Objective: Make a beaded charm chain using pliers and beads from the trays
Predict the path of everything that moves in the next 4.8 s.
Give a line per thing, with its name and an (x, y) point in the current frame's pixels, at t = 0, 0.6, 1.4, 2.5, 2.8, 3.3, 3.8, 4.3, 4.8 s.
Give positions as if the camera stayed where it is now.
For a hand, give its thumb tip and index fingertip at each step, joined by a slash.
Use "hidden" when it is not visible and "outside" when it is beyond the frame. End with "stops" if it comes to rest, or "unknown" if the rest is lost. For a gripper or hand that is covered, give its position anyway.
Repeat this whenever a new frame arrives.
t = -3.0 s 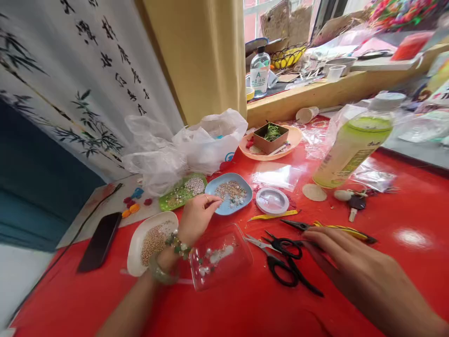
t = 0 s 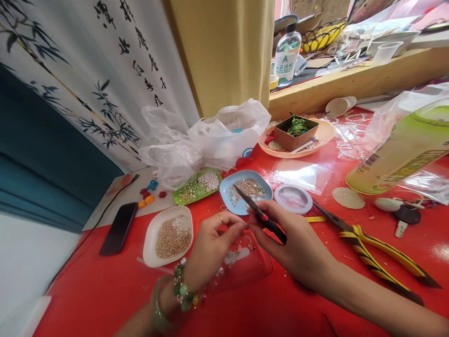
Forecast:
black-handled pliers: (261, 214) (263, 209) (278, 221) (257, 230) (257, 232) (257, 233) (259, 234) (265, 233) (268, 221)
small metal jewelry pin: (248, 224) (248, 225) (230, 210) (232, 209) (233, 211) (232, 211) (233, 214) (234, 218) (234, 210)
left hand: (247, 223)/(247, 232) (246, 229)/(247, 222) (227, 209)/(225, 207) (230, 209)/(227, 208) (233, 211)/(228, 212) (232, 212)/(229, 212) (232, 214)/(234, 213) (230, 218)/(239, 221) (233, 212)/(233, 211)
right hand: (256, 223)/(252, 221) (252, 222)/(252, 224) (258, 226)/(255, 236) (260, 241)/(253, 250) (258, 241)/(251, 252) (259, 241)/(255, 252) (261, 246)/(256, 255) (272, 242)/(266, 246) (263, 230)/(262, 239)

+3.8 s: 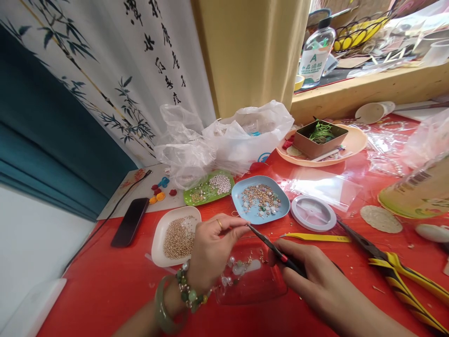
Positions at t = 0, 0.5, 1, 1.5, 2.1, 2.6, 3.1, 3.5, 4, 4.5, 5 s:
black-handled pliers: (278, 253) (284, 252) (289, 239) (283, 238) (286, 244) (285, 245) (284, 254) (284, 246) (292, 243) (284, 241) (283, 242)
small metal jewelry pin: (248, 225) (249, 230) (250, 221) (269, 242) (272, 248) (274, 256) (272, 251) (271, 247) (257, 230) (252, 228) (252, 230)
left hand: (247, 226)/(250, 224) (246, 230)/(255, 234) (249, 224)/(249, 223) (268, 239)/(271, 237) (272, 247)/(273, 247) (269, 255)/(275, 255) (269, 256)/(282, 256) (269, 248)/(275, 246) (256, 231)/(254, 227) (253, 231)/(250, 222) (255, 234)/(252, 225)
right hand: (279, 265)/(272, 275) (290, 262)/(283, 265) (282, 248)/(279, 257) (267, 246)/(267, 252) (270, 253)/(272, 262) (273, 253)/(277, 264) (280, 263)/(284, 279) (273, 253)/(273, 263) (285, 241)/(276, 234) (292, 235)/(285, 223) (297, 235)/(284, 226)

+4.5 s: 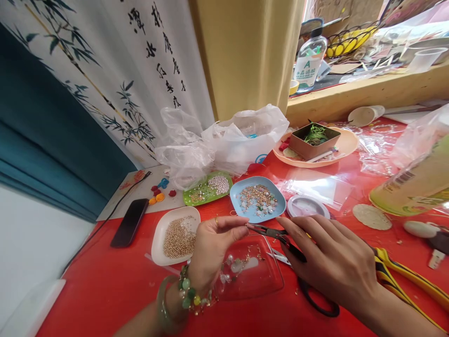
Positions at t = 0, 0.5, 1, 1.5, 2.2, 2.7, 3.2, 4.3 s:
black-handled pliers: (279, 237) (278, 237) (280, 240) (283, 243) (290, 232) (279, 243) (278, 249) (274, 256)
small metal jewelry pin: (249, 226) (249, 227) (250, 230) (251, 237) (255, 236) (262, 246) (265, 254) hidden
left hand: (250, 228)/(247, 219) (252, 230)/(249, 222) (252, 233)/(248, 225) (253, 241)/(252, 233) (256, 239)/(252, 236) (267, 248)/(261, 246) (269, 254)/(261, 252) (263, 273)/(265, 266)
right hand: (286, 231)/(279, 220) (291, 232)/(279, 222) (288, 234)/(281, 226) (286, 241)/(280, 237) (270, 236)/(274, 242) (264, 245)/(267, 260) (266, 252)/(272, 265) (279, 268)/(281, 280)

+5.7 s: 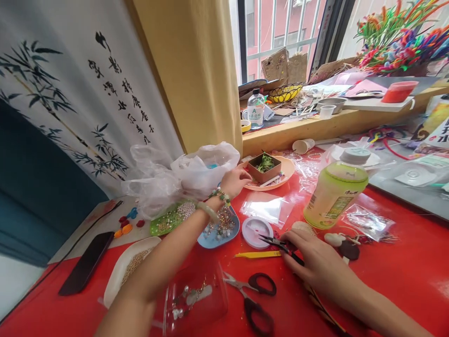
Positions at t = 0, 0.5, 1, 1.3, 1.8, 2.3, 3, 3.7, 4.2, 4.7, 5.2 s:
black-handled pliers: (286, 247) (281, 255) (297, 257) (310, 259) hidden hidden hidden hidden hidden hidden hidden
brown square tin box: (264, 168) (266, 167) (256, 174) (272, 230) (266, 246) stops
bundle of green cord: (265, 164) (268, 162) (257, 171) (274, 227) (267, 239) (266, 239) hidden hidden hidden hidden hidden
left hand: (249, 183)/(252, 183) (267, 176)/(267, 175) (253, 193)/(253, 196) (262, 253)/(256, 261) (255, 234)/(265, 239) (258, 240)/(251, 244) (268, 245)/(266, 246) (271, 254)/(266, 244) (264, 243)/(263, 244) (274, 257)/(269, 258) (284, 257)/(274, 263)
right hand: (287, 249)/(284, 251) (298, 263)/(289, 262) unknown

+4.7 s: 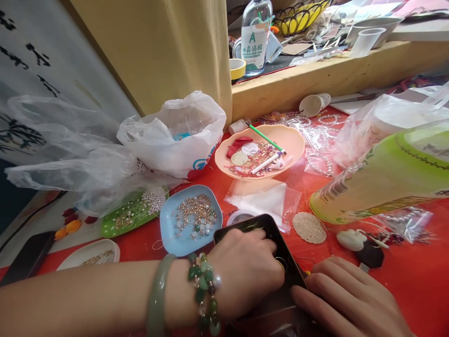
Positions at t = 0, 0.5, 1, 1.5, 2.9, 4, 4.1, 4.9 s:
left hand: (270, 275)/(262, 279) (285, 278)/(270, 288) (281, 276)/(270, 281) (269, 283)/(262, 283) (286, 267)/(275, 268) (288, 280)/(280, 271) (295, 280)/(280, 271) (245, 273)/(243, 279)
right hand: (319, 318)/(292, 298) (320, 298)/(297, 297) (311, 297)/(296, 298) (313, 303)/(296, 301) (306, 296)/(289, 294) (307, 300)/(290, 295) (308, 300)/(292, 295) (312, 299)/(294, 296)

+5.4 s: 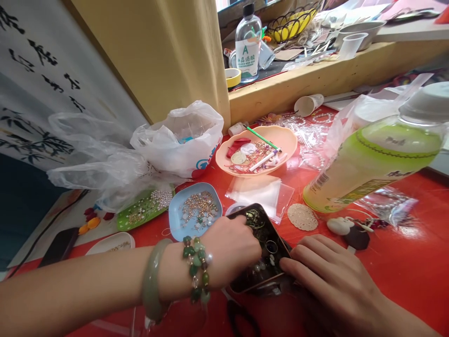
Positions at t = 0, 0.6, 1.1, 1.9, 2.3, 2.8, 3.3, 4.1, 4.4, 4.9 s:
black-handled pliers: hidden hidden hidden hidden hidden hidden hidden (270, 218) (265, 229) (270, 242)
brown square tin box: (255, 249) (256, 250) (255, 250) (257, 250) (258, 250) (252, 244) (241, 149) (246, 155) stops
bundle of green cord: hidden hidden hidden hidden hidden (244, 235) (240, 141) (244, 148) stops
left hand: (247, 252)/(243, 260) (242, 252)/(240, 256) (246, 252)/(243, 256) (245, 251)/(240, 258) (247, 252)/(247, 255) (190, 207)/(184, 208) (121, 261)/(127, 248) (128, 295)/(131, 289) (136, 299)/(146, 295) (139, 269)/(142, 266)
right hand: (294, 268)/(283, 269) (294, 269)/(284, 271) (303, 267)/(289, 275) (303, 268)/(285, 276) (302, 270)/(287, 276) (293, 270)/(286, 269) (255, 158)/(262, 155) (262, 215)/(278, 211) (256, 219)/(264, 212) (212, 241)/(212, 242)

